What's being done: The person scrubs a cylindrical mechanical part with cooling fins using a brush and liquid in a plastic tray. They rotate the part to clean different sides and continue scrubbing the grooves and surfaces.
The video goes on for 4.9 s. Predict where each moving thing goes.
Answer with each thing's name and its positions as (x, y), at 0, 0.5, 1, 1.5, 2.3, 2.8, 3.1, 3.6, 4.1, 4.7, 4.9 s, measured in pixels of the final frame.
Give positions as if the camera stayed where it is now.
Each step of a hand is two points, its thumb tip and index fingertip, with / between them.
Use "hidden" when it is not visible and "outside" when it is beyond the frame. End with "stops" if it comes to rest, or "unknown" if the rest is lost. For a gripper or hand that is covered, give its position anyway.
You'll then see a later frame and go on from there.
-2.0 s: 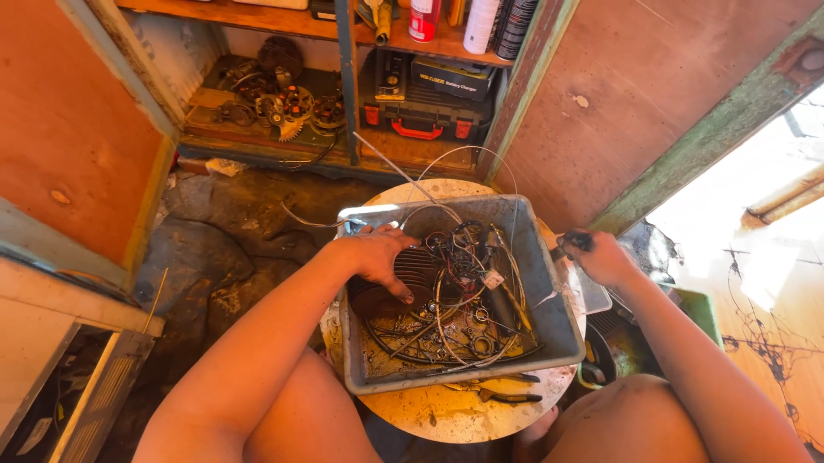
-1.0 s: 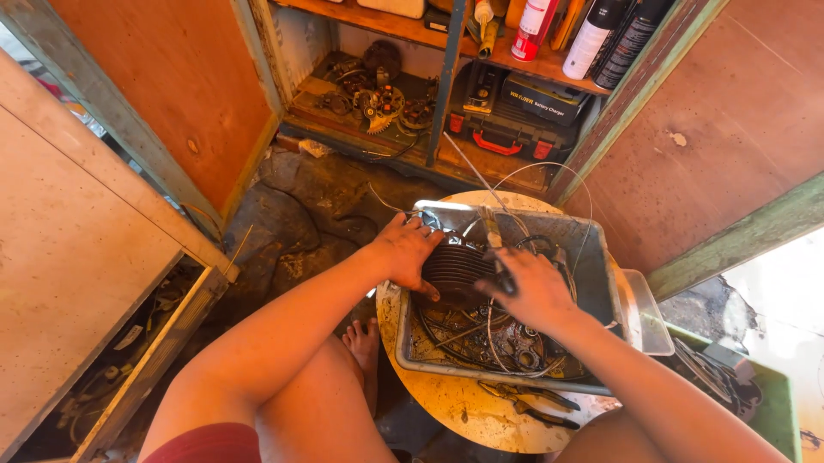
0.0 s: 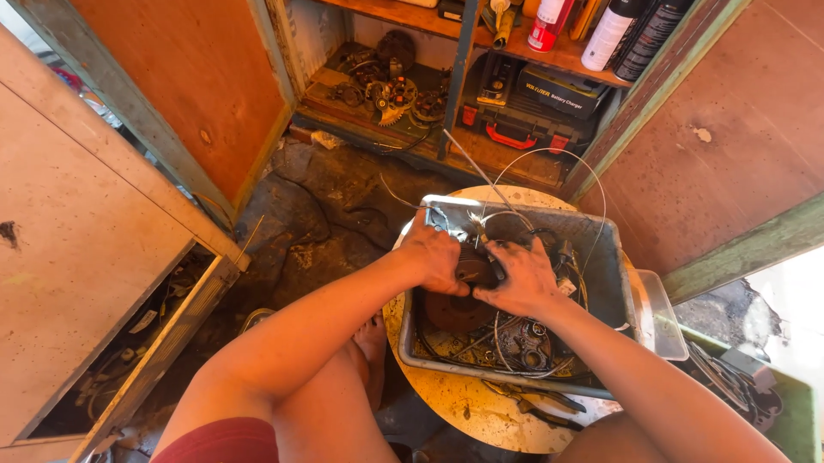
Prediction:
finned metal engine cylinder: (466, 280) (480, 267) (477, 255) (469, 239) (459, 237) (461, 252) (462, 281) (470, 275) (460, 273) (461, 253) (461, 253)
paintbrush with dark handle: (485, 251) (510, 242) (571, 246) (549, 237) (472, 237) (470, 258) (491, 266) (538, 263) (494, 269) (528, 232) (524, 237)
left hand: (471, 297)/(444, 260) (497, 266)/(475, 239) (491, 245)/(478, 218) (471, 223)/(466, 200) (470, 221)/(454, 192) (469, 249)/(444, 230) (482, 272)/(467, 247) (477, 260)/(467, 235) (465, 255)/(457, 237) (457, 228)/(445, 219) (457, 228)/(444, 218)
right hand: (469, 290)/(488, 250) (497, 270)/(506, 236) (552, 249)/(552, 235) (552, 251)/(548, 238) (474, 289)/(467, 246) (478, 309)/(469, 266) (489, 302)/(486, 267) (539, 266)/(534, 262) (490, 272)/(483, 273) (534, 228)/(528, 229) (531, 232)/(526, 231)

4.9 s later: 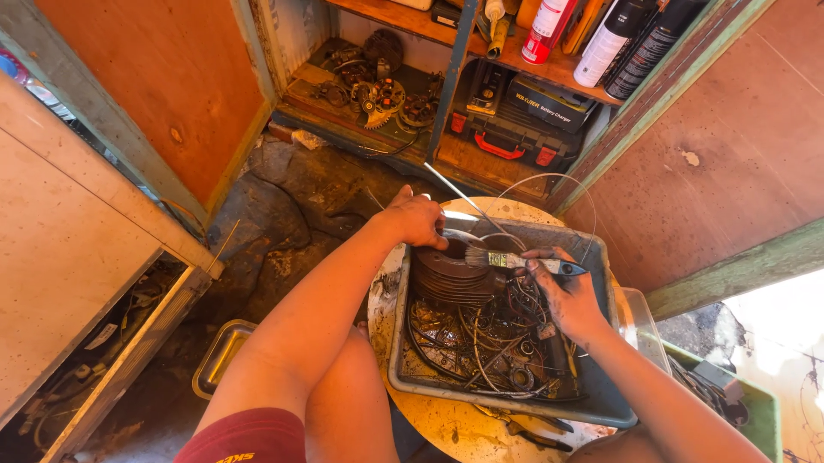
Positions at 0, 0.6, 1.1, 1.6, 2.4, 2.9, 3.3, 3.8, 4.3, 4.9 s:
finned metal engine cylinder: (453, 271) (453, 272) (461, 269) (461, 270) (460, 274) (470, 278) (469, 271) stops
paintbrush with dark handle: (523, 262) (535, 265) (471, 315) (534, 284) (527, 284) (530, 283) (501, 298) (524, 281) (547, 275) (552, 275)
left hand: (450, 246)/(435, 234) (451, 244)/(449, 229) (459, 244)/(460, 234) (460, 242)/(461, 235) (460, 243)/(458, 240) (460, 299)/(468, 258) (456, 281)/(464, 254) (464, 290)/(467, 255) stops
right hand: (531, 259)/(524, 256) (545, 266)/(536, 263) (471, 333)/(472, 321) (535, 289)/(529, 282) (532, 291)/(525, 284) (524, 286)/(519, 280) (499, 309)/(499, 301) (527, 283)/(525, 279) (543, 274)/(544, 271) (540, 273)/(539, 268)

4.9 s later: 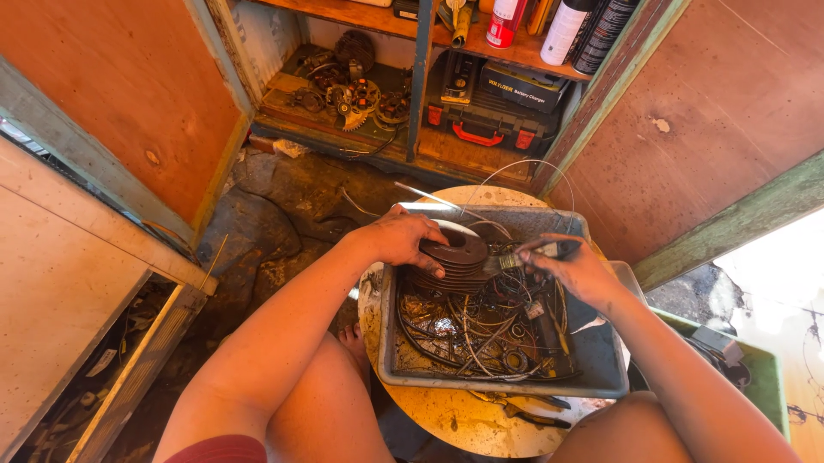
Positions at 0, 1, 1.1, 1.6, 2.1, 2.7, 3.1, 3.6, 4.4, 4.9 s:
paintbrush with dark handle: (528, 256) (518, 275) (529, 270) (430, 308) (453, 339) (430, 326) (465, 317) (515, 295) (542, 265) (533, 259)
right hand: (516, 255)/(516, 250) (528, 278)/(517, 277) (535, 278)/(527, 274) (458, 343)/(441, 328) (454, 347)/(461, 331) (434, 344)/(432, 329) (468, 336)/(472, 325) (518, 308)/(516, 291) (540, 276)/(536, 262) (543, 268)/(539, 256)

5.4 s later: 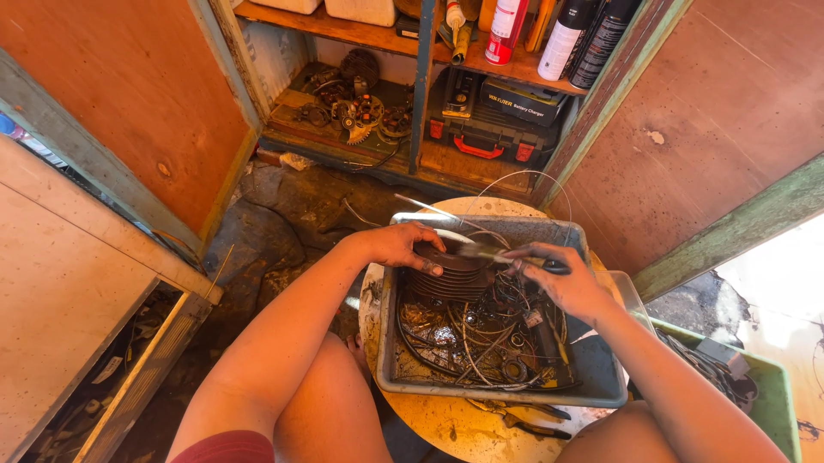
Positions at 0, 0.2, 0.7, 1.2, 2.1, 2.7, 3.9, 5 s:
finned metal engine cylinder: (453, 269) (452, 270) (449, 271) (452, 276) (457, 294) (457, 292) (461, 293) (443, 262)
paintbrush with dark handle: (512, 260) (513, 264) (499, 269) (515, 269) outside outside (514, 317) (503, 289)
left hand: (436, 277)/(439, 253) (436, 277)/(439, 253) (437, 278)/(439, 254) (433, 274)/(438, 252) (478, 296)/(468, 262) (477, 302)/(458, 274) (478, 301)/(451, 276) (437, 239)/(442, 221)
right hand: (519, 266)/(507, 259) (526, 274)/(519, 264) (505, 279)/(493, 273) (520, 287)/(516, 271) outside/(656, 459) outside (508, 322)/(505, 316) (510, 298)/(506, 290)

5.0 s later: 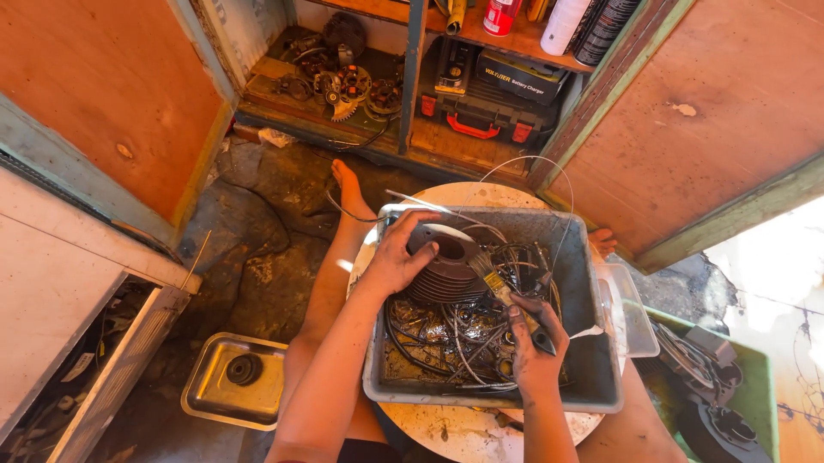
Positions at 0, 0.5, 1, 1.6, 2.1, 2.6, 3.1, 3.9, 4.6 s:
finned metal engine cylinder: (442, 266) (445, 266) (444, 289) (432, 307) (442, 307) (437, 294) (426, 285) stops
paintbrush with dark handle: (507, 298) (512, 301) (531, 315) (521, 314) (514, 310) (506, 318) (514, 313) stops
left hand: (435, 242)/(441, 220) (433, 249)/(441, 228) (448, 252)/(441, 241) (454, 274)/(457, 266) (467, 256)/(462, 262) (457, 238)/(451, 241) (447, 234)/(437, 239) (446, 232)/(430, 250) (447, 232)/(435, 245)
right hand: (516, 308)/(510, 299) (523, 303)/(514, 299) (555, 307)/(537, 307) (537, 304)/(521, 306) (527, 301)/(514, 304) (518, 306)/(508, 308) (519, 301)/(509, 304) (526, 308)/(515, 313) (532, 305)/(521, 303)

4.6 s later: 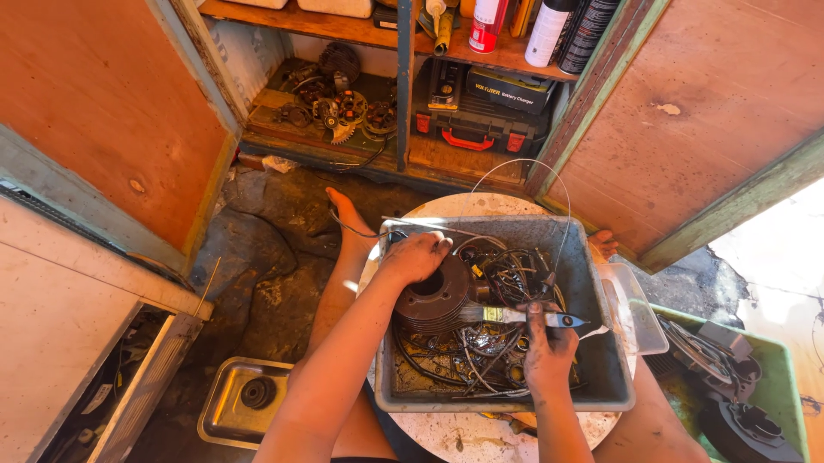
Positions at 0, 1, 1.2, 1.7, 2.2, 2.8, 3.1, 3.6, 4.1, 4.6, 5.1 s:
paintbrush with dark handle: (520, 316) (526, 312) (524, 307) (526, 309) (527, 310) (523, 309) (537, 306) (677, 309) (629, 316) (585, 313) (519, 311)
left hand: (448, 241)/(437, 255) (448, 241)/(438, 252) (448, 241)/(438, 253) (448, 241)/(439, 251) (448, 239)/(438, 252) (448, 240)/(437, 251) (452, 239)/(441, 246) (450, 242)/(438, 246) (449, 244)/(439, 252) (368, 215)/(365, 223) (451, 246)/(441, 255)
right hand: (535, 306)/(524, 305) (533, 305)/(524, 306) (534, 305)/(526, 308) (533, 306)/(526, 310) (532, 306)/(523, 306) (528, 303)/(517, 307) (544, 306)/(532, 300) (685, 312)/(676, 302) (627, 322)/(631, 315) (596, 315)/(591, 308) (522, 315)/(515, 306)

